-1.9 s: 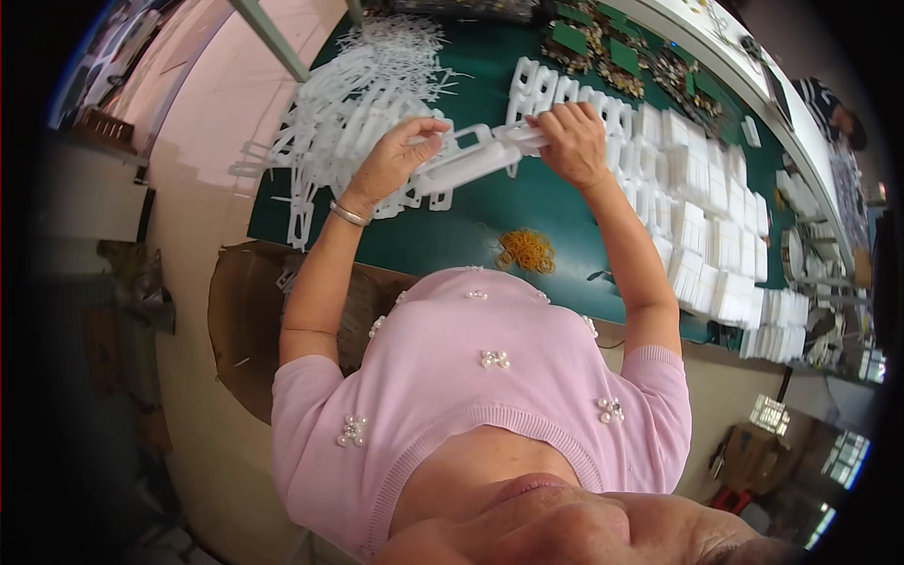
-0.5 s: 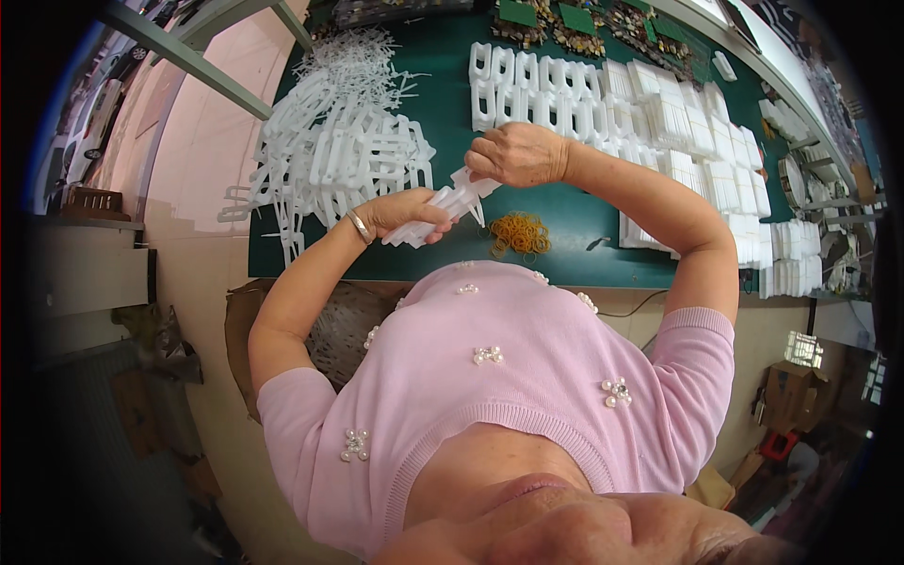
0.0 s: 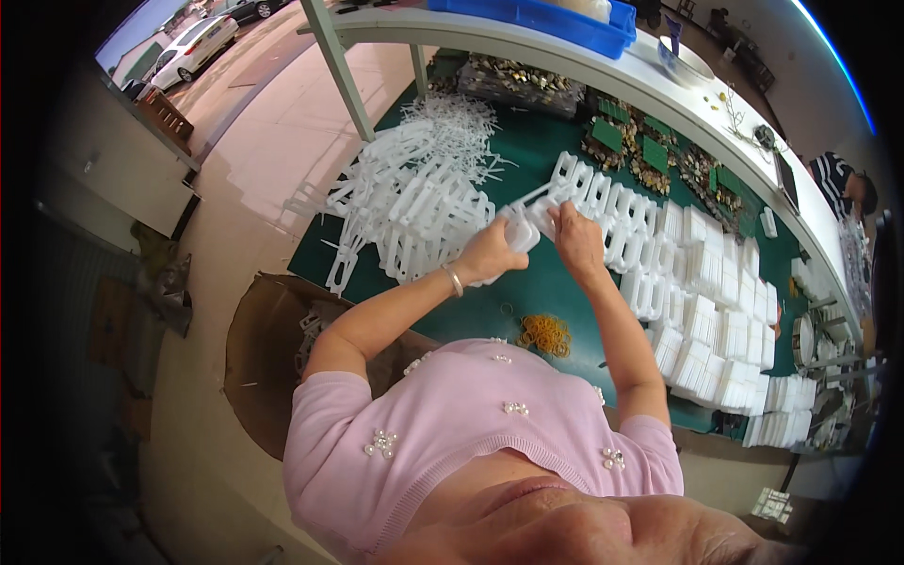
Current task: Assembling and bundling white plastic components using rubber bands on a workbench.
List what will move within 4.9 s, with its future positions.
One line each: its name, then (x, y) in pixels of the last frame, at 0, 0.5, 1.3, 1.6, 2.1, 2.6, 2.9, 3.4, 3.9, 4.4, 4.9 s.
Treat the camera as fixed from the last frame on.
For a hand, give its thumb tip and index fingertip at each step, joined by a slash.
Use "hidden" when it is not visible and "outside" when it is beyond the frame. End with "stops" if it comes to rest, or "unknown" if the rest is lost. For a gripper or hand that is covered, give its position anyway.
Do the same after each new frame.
stack of white plastic handles: (525, 223) (518, 225) (508, 219) (556, 295) (547, 208) (543, 225) (540, 246) (535, 241) (586, 220) (510, 238) (517, 244)
left hand: (519, 260)/(514, 226) (518, 251)/(500, 222) (492, 228)/(496, 205) (448, 154)/(441, 137) (486, 223)/(497, 215) (517, 262)/(519, 243) (511, 272)/(536, 264) (508, 271)/(519, 262) (483, 280)/(491, 267) (487, 231)/(502, 215) (509, 229)/(516, 233)
right hand: (548, 212)/(561, 218) (541, 218)/(543, 226) (522, 239)/(519, 254) (547, 270)/(546, 287) (560, 199)/(569, 185) (571, 199)/(568, 204) (564, 201)/(557, 202) (564, 208)/(557, 206) (578, 203)/(578, 191) (521, 219)/(510, 222) (529, 225)/(516, 220)

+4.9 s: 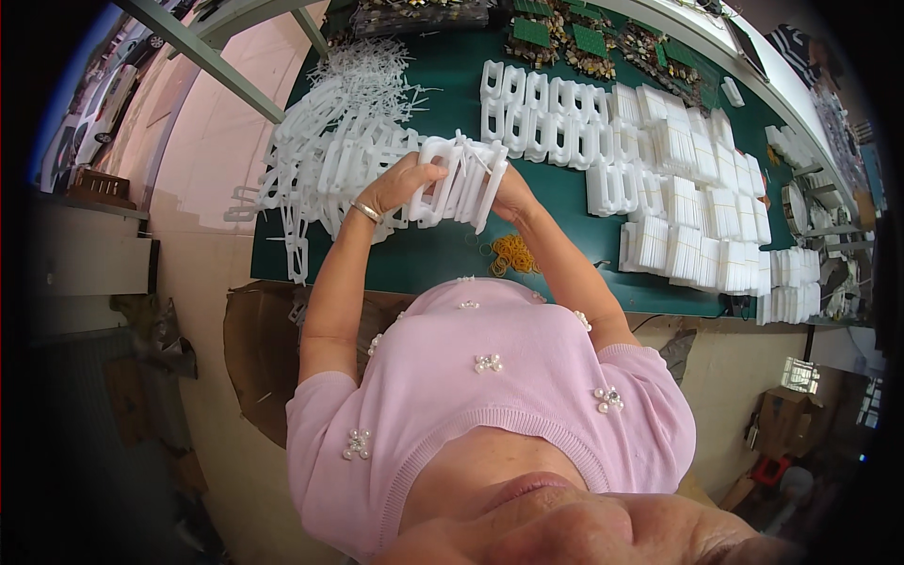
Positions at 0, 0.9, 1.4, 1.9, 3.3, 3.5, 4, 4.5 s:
stack of white plastic handles: (458, 181) (466, 187) (551, 145) (475, 171) (465, 211) (458, 228) (492, 174) (461, 225)
thin white plastic sprue: hidden hidden hidden hidden (460, 244) (451, 261) (458, 204) (449, 247)
left hand: (442, 168)/(454, 169) (425, 183)/(459, 185) (413, 187)/(407, 174) (453, 162)/(447, 120) (464, 218)/(456, 224) (467, 223)/(467, 230) (446, 187)/(452, 187) (459, 218)/(456, 231)
right hand: (465, 156)/(451, 155) (481, 160)/(479, 153) (542, 127)/(540, 124) (483, 145)/(465, 141) (462, 219)/(444, 198) (453, 234)/(431, 218) (497, 150)/(486, 150) (458, 224)/(445, 207)

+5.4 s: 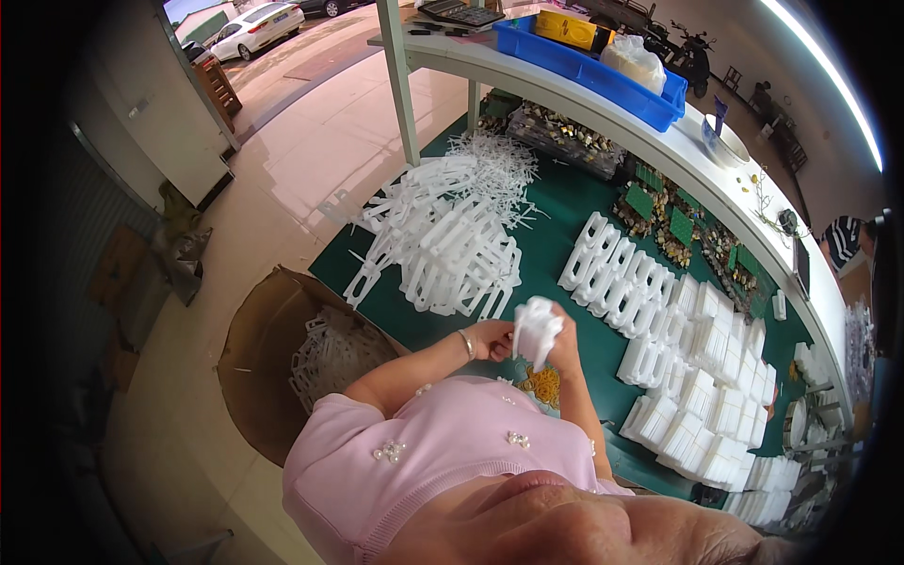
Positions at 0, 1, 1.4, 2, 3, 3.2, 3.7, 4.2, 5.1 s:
left hand: (519, 330)/(514, 337) (529, 289)/(529, 290) (532, 295)/(539, 285) (552, 298)/(548, 294) (519, 307)/(520, 301) (525, 303)/(520, 297) (529, 304)/(532, 300) (531, 308)/(525, 314) (534, 314)/(535, 308)
right hand: (534, 323)/(533, 308) (531, 312)/(523, 316) (542, 307)/(532, 309) (548, 315)/(539, 317) (535, 332)/(546, 319) (535, 338)/(546, 325) (543, 330)/(543, 322) (546, 332)/(555, 322) (552, 336)/(557, 327)

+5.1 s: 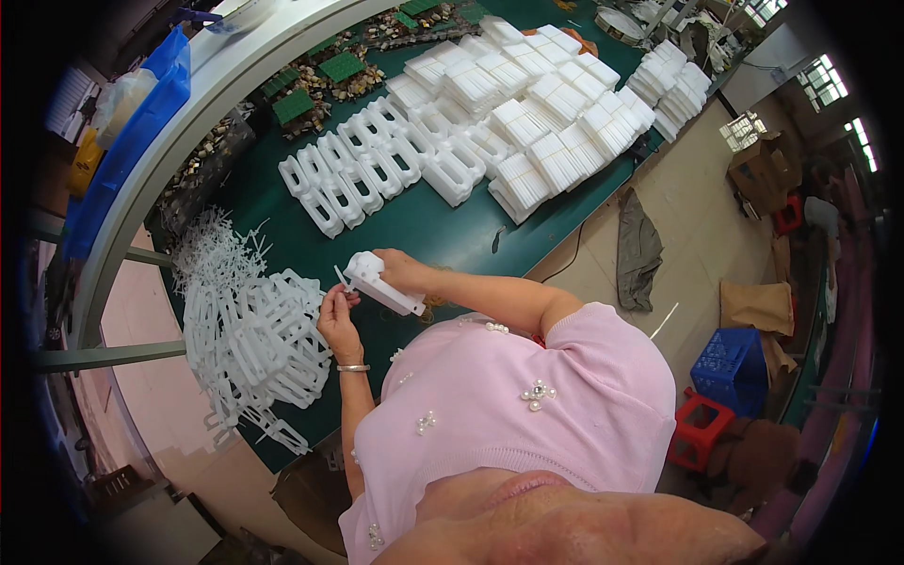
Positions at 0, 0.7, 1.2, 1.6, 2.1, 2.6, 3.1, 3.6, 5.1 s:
stack of white plastic handles: (379, 284) (371, 302) (370, 297) (379, 290) (378, 291) (417, 217) (429, 238) (368, 241) (436, 205)
thin white plastic sprue: (342, 280) hidden hidden (363, 311) (357, 303) (332, 309) hidden hidden hidden
left hand: (346, 293)/(341, 288) (356, 310)/(360, 320) (347, 300)/(351, 301) (345, 300)/(353, 298) (354, 297)/(368, 304) (327, 304)/(336, 309) (220, 266)/(232, 270) (394, 253)/(354, 213) (431, 200)/(425, 217)
right hand: (376, 277)/(371, 264) (382, 297)/(361, 285) (382, 294)/(358, 278) (382, 285)/(367, 268) (388, 285)/(369, 270) (424, 206)/(416, 190) (430, 216)/(421, 221) (368, 240)/(361, 226) (449, 221)/(462, 228)

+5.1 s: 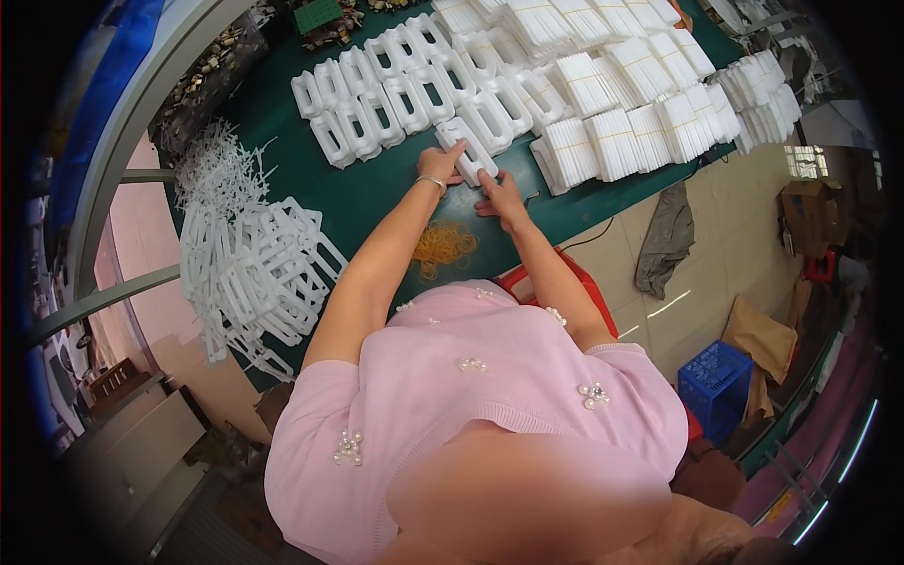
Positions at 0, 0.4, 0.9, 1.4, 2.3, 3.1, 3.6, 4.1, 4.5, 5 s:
stack of white plastic handles: (468, 151) (463, 148) (453, 156) (448, 162) stops
bunch of joined white plastic handles: hidden hidden hidden hidden (251, 271) (309, 252) (327, 192) (340, 228) (345, 206) (327, 226)
left hand: (464, 142)/(453, 156) (469, 158)/(454, 158) (405, 222)/(407, 221) (376, 250)/(381, 247) (256, 278)/(247, 277) (325, 278)/(315, 275) (320, 294)/(312, 295) (346, 291)/(355, 296) (315, 288)/(305, 276) (324, 257)/(329, 226)
right hand: (479, 172)/(492, 178) (477, 158)/(490, 162) (467, 173)/(491, 164) (452, 168)/(484, 150) (358, 239)/(354, 226) (315, 259)/(321, 231) (339, 209)/(351, 199) (353, 242)/(364, 229) (362, 225)/(378, 217) (350, 242)/(365, 216)

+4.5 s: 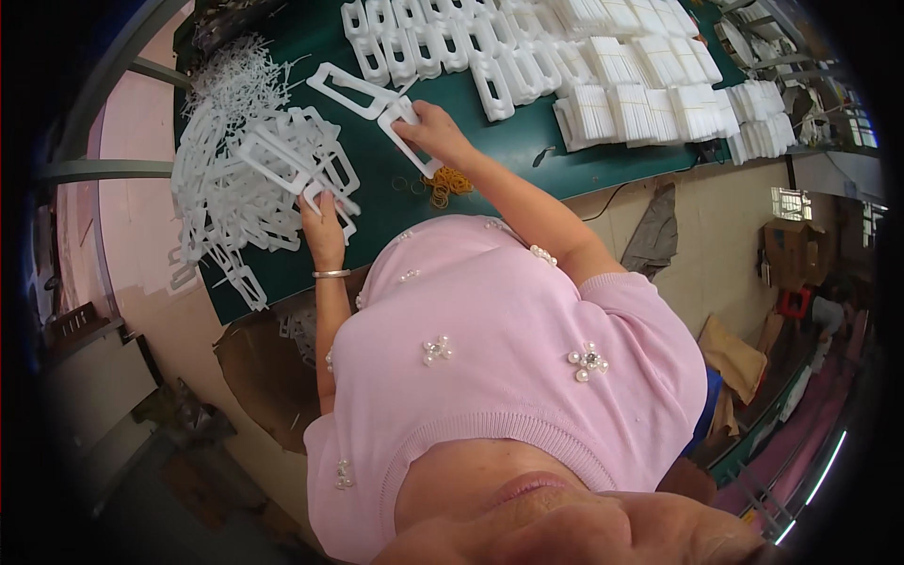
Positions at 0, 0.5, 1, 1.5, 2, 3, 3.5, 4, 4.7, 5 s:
bunch of joined white plastic handles: (384, 112) (371, 113) (363, 115) (370, 114) (361, 121) (387, 151) (346, 142) (371, 140) stops
left hand: (326, 192)/(317, 180) (359, 142)/(366, 122) (346, 154)/(375, 116) (342, 145)/(361, 118) (361, 156)/(373, 125) (325, 144)/(404, 171) (354, 194)/(361, 178) (362, 196)/(356, 170) (353, 186)/(354, 152) (380, 177)/(360, 155)
right hand: (397, 131)/(411, 132) (394, 129)/(413, 111) (386, 137)/(407, 113) (396, 138)/(416, 114) (388, 147)/(405, 124) (417, 120)/(404, 112) (430, 121)/(395, 109) (404, 132)/(386, 118) (391, 132)/(402, 112) (381, 133)/(406, 122)

